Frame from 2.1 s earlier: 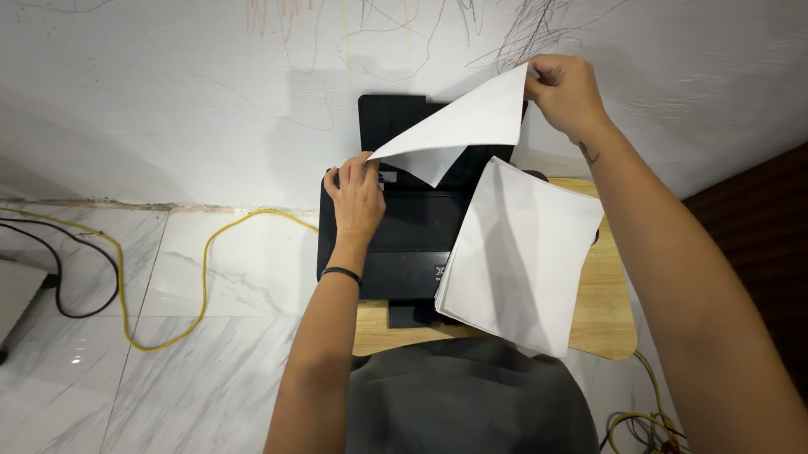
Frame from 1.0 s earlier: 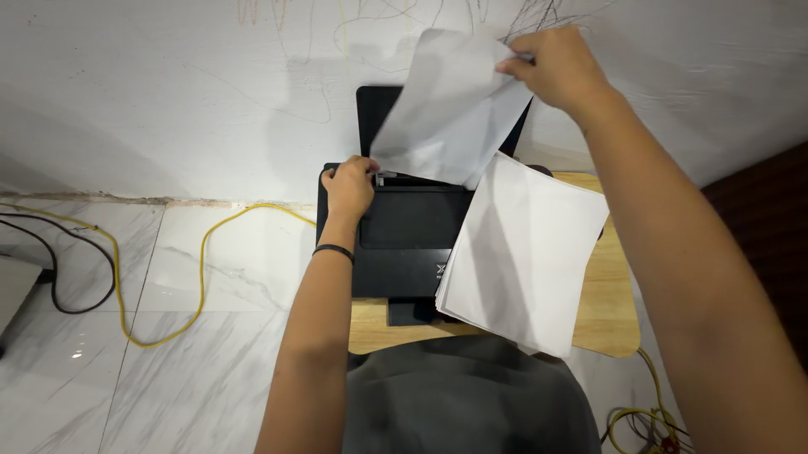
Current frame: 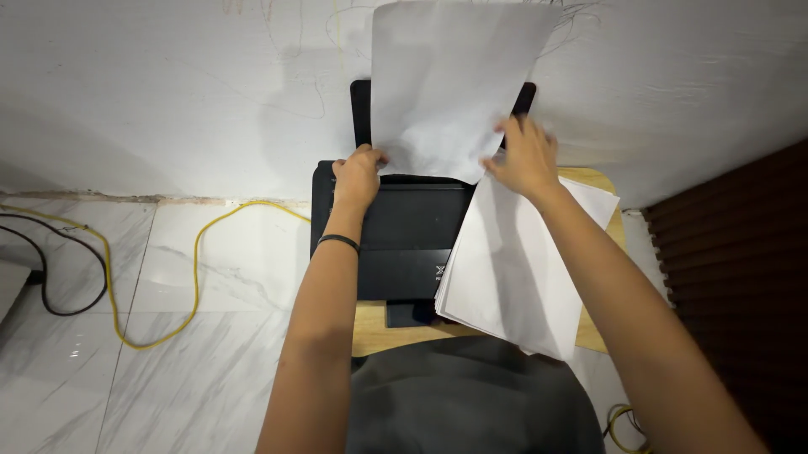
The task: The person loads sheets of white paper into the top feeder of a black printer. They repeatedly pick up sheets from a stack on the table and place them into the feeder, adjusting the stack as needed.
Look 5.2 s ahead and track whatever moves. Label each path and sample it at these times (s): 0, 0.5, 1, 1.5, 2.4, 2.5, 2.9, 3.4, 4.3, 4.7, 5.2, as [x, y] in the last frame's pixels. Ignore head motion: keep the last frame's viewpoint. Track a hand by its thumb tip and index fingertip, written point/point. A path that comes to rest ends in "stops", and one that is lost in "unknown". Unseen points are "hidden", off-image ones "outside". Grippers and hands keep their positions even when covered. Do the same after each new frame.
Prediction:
white paper sheet: [448, 88] [452, 88] [455, 95] [451, 98] [444, 120] [443, 124] [441, 134] [440, 125] [427, 113] stops
left hand: [373, 165]/[386, 161] [374, 166]/[386, 163] [375, 164]/[385, 163] [372, 164]/[378, 165] [373, 152]/[380, 148] [373, 159]/[381, 151] [377, 151]/[382, 146] [374, 138]/[385, 135] [441, 241]/[435, 228] [458, 273]/[453, 255] [448, 256]/[443, 250]
right hand: [486, 163]/[501, 130] [524, 188]/[555, 164] [548, 184]/[576, 173] [494, 147]/[487, 141] [503, 153]/[495, 153] [503, 149]/[498, 149] [502, 146]/[497, 143] [507, 145]/[499, 145] [492, 253]/[500, 228] [456, 299]/[473, 255] [484, 259]/[504, 231]

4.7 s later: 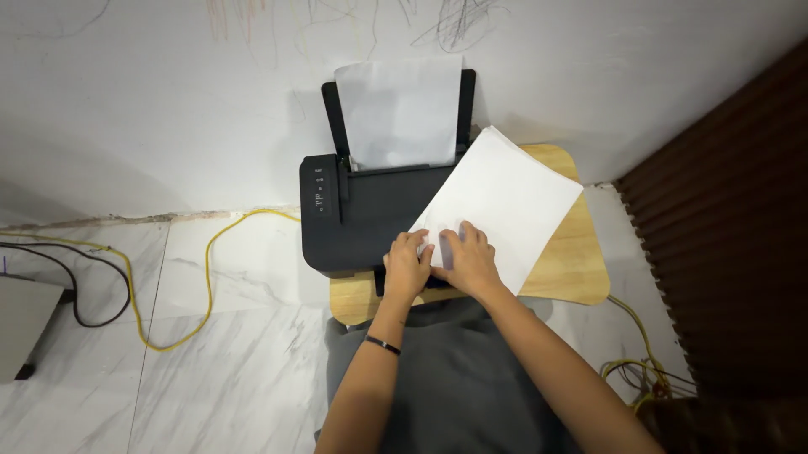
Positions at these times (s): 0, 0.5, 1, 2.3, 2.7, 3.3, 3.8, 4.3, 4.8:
white paper sheet: [499, 208] [500, 207] [476, 151] [437, 109] [419, 120] [409, 125] [407, 124] stops
left hand: [431, 247]/[426, 232] [420, 232]/[416, 228] [396, 215]/[378, 211] [442, 252]/[435, 224] [441, 253]/[433, 224] [408, 202]/[387, 179] [379, 188]/[362, 172] [362, 203]/[360, 191] [356, 177]/[358, 157]
right hand: [433, 273]/[445, 232] [455, 235]/[472, 209] [529, 105]/[534, 105] [483, 64]/[490, 66] [441, 59]/[443, 63] [444, 77]/[439, 81] [436, 73]/[435, 78] [433, 76]/[419, 69] [451, 92]/[446, 71]

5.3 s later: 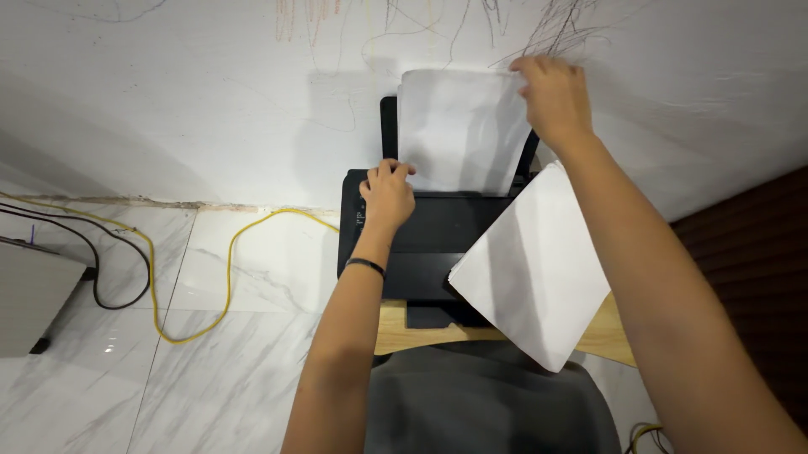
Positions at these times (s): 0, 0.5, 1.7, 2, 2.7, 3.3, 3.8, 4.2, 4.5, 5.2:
white paper sheet: hidden [547, 246] [535, 247] [523, 223] [481, 116] [496, 122] [478, 136] [484, 125] [476, 135] [469, 144]
left hand: [406, 187]/[412, 171] [490, 283]/[453, 238] [464, 246]/[462, 246] [434, 229]/[432, 229] [468, 221]/[467, 198] [451, 207]/[448, 182] [394, 200]/[394, 170] [391, 201]/[401, 174] [387, 195]/[395, 175] [388, 188]/[399, 168]
right hand: [527, 88]/[517, 72] [510, 267]/[531, 241] [531, 232]/[577, 207] [584, 181]/[595, 174] [556, 82]/[569, 71] [560, 88]/[573, 82] [507, 96]/[509, 93] [528, 83]/[521, 79] [517, 90]/[511, 87] [496, 106]/[489, 99]

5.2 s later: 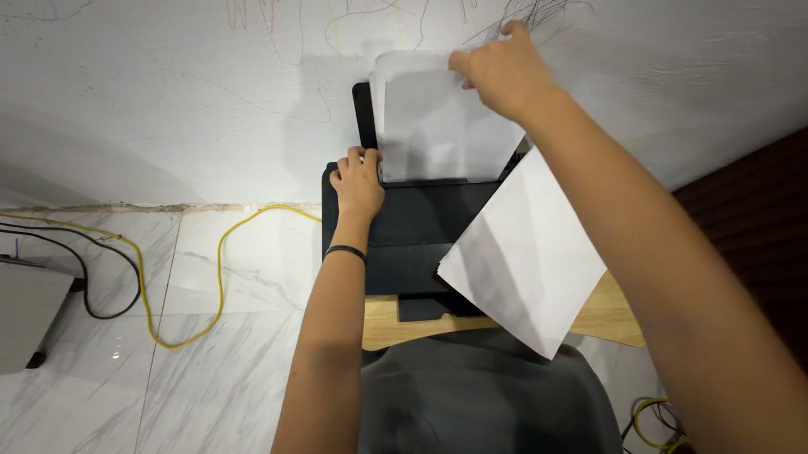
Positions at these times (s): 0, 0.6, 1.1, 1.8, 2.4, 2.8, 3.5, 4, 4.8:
white paper sheet: [448, 125] [435, 119] [437, 101] stops
white paper sheet: hidden hidden [547, 225] [547, 225] [547, 225] [525, 256] [532, 233] [527, 235] [495, 201]
left hand: [370, 179]/[378, 157] [366, 181]/[376, 159] [464, 255]/[439, 225] [471, 268]/[445, 235] [464, 254]/[450, 240] [453, 250]/[447, 244] [476, 244]/[454, 219] [469, 251]/[441, 212] [414, 205]/[410, 198]
right hand: [472, 81]/[464, 73] [447, 68]/[437, 52] [526, 214]/[544, 192] [474, 294]/[489, 242] [479, 302]/[485, 243] [543, 218]/[567, 189] [467, 262]/[474, 246] [477, 264]/[483, 250] [552, 164]/[605, 114]

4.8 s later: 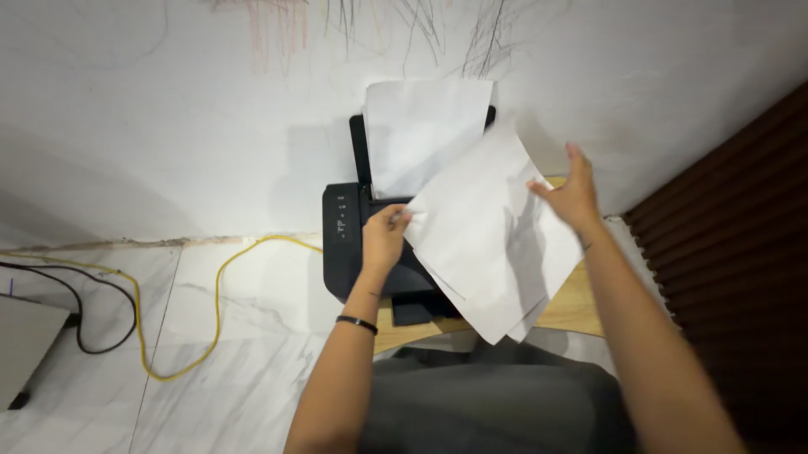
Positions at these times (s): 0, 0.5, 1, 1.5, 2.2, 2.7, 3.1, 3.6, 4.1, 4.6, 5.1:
white paper sheet: [480, 212] [438, 188] [435, 125] [447, 129] [469, 155] [468, 171] [460, 147] [440, 150] [438, 157] [432, 151] [431, 141]
left hand: [409, 216]/[405, 210] [373, 200]/[376, 196] [339, 201]/[333, 197] [381, 214]/[381, 206] [389, 219]/[390, 210] [437, 213]/[428, 193] [393, 195]/[388, 188] [374, 208]/[382, 186] [376, 205]/[385, 190] [374, 194]/[382, 183] [379, 184]/[385, 155]
right hand: [527, 183]/[568, 140] [480, 143]/[493, 103] [472, 58]/[482, 53] [502, 83]/[508, 82] [521, 111]/[532, 109] [524, 159]/[532, 152] [500, 115]/[509, 107] [467, 108]/[465, 105] [456, 113]/[447, 110] [432, 117]/[433, 107] [458, 106]/[447, 79]

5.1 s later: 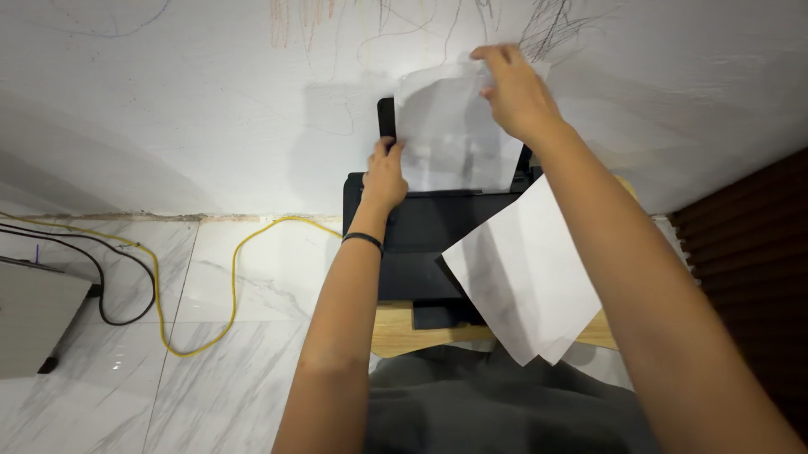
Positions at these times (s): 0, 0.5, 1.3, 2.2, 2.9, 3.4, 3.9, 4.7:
white paper sheet: hidden [540, 247] [537, 252] [545, 258] [542, 258] [531, 237] [523, 242] [498, 123]
left hand: [395, 177]/[403, 144] [439, 246]/[431, 225] [453, 242]/[447, 239] [481, 251]/[463, 241] [479, 265]/[453, 245] [472, 247]/[457, 243] [448, 228]/[441, 229] [394, 195]/[386, 180]
right hand: [491, 94]/[480, 62] [516, 252]/[523, 223] [512, 254]/[538, 214] [471, 271]/[483, 248] [478, 273]/[486, 252] [555, 248]/[576, 224] [559, 241]/[593, 205] [530, 178]/[534, 184]

